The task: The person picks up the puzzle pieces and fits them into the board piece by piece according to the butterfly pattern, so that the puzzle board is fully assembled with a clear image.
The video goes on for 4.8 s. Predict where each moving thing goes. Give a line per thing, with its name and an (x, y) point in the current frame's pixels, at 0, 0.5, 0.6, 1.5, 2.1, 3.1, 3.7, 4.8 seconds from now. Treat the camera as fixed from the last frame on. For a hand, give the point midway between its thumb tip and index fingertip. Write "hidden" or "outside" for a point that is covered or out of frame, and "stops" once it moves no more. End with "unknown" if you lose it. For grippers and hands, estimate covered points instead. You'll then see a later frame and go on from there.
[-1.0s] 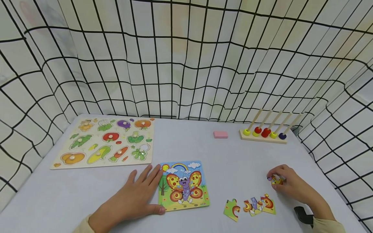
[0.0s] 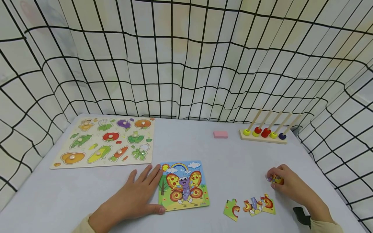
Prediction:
yellow spotted wing puzzle piece: (276, 180) (276, 179) (275, 179) (273, 179) (262, 178) (243, 177) (229, 177) (201, 179)
right hand: (260, 181) (264, 177) (267, 176) (264, 176) (254, 174) (234, 174) (221, 174) (194, 177)

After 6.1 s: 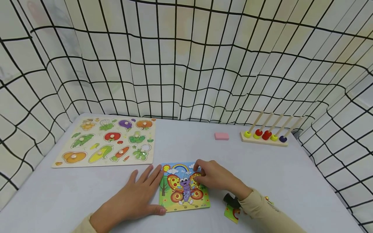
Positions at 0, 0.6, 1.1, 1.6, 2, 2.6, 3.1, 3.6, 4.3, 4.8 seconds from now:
right hand: (187, 175) (186, 176) (188, 176) (194, 179) (207, 180) (217, 190) (219, 201) (222, 207) (224, 210) (223, 211)

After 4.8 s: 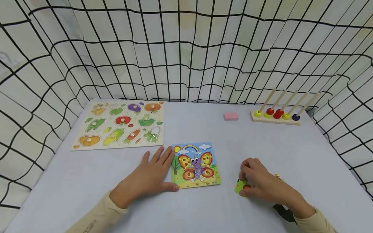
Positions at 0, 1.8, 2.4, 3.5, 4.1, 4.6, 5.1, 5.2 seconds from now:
green corner puzzle piece: (242, 187) (240, 185) (235, 186) (212, 178) (198, 177) (187, 175) (183, 177) (183, 177)
right hand: (233, 187) (230, 183) (229, 182) (207, 176) (193, 172) (183, 171) (178, 171) (178, 172)

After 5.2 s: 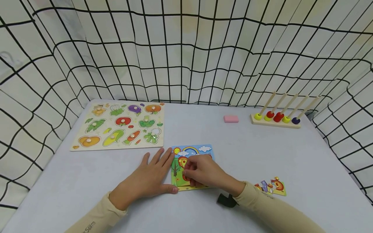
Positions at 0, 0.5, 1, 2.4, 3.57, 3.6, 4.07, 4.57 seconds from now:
right hand: (178, 174) (177, 174) (177, 173) (207, 173) (246, 178) (246, 178) (249, 187) (248, 189)

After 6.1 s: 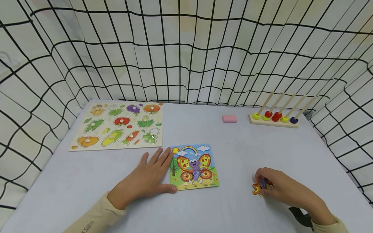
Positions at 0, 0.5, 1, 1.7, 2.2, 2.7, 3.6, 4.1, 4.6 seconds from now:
purple butterfly body puzzle piece: (261, 188) (261, 185) (252, 176) (231, 173) (213, 175) (198, 176) (194, 176) stops
right hand: (248, 187) (256, 179) (248, 170) (228, 167) (211, 169) (197, 171) (191, 171) stops

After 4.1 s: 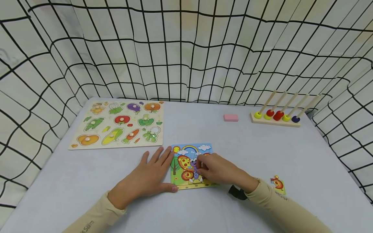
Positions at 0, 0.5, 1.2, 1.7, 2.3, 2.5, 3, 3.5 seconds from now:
right hand: (190, 171) (190, 171) (195, 176) (215, 173) (240, 173) (248, 175) (262, 184) (264, 186)

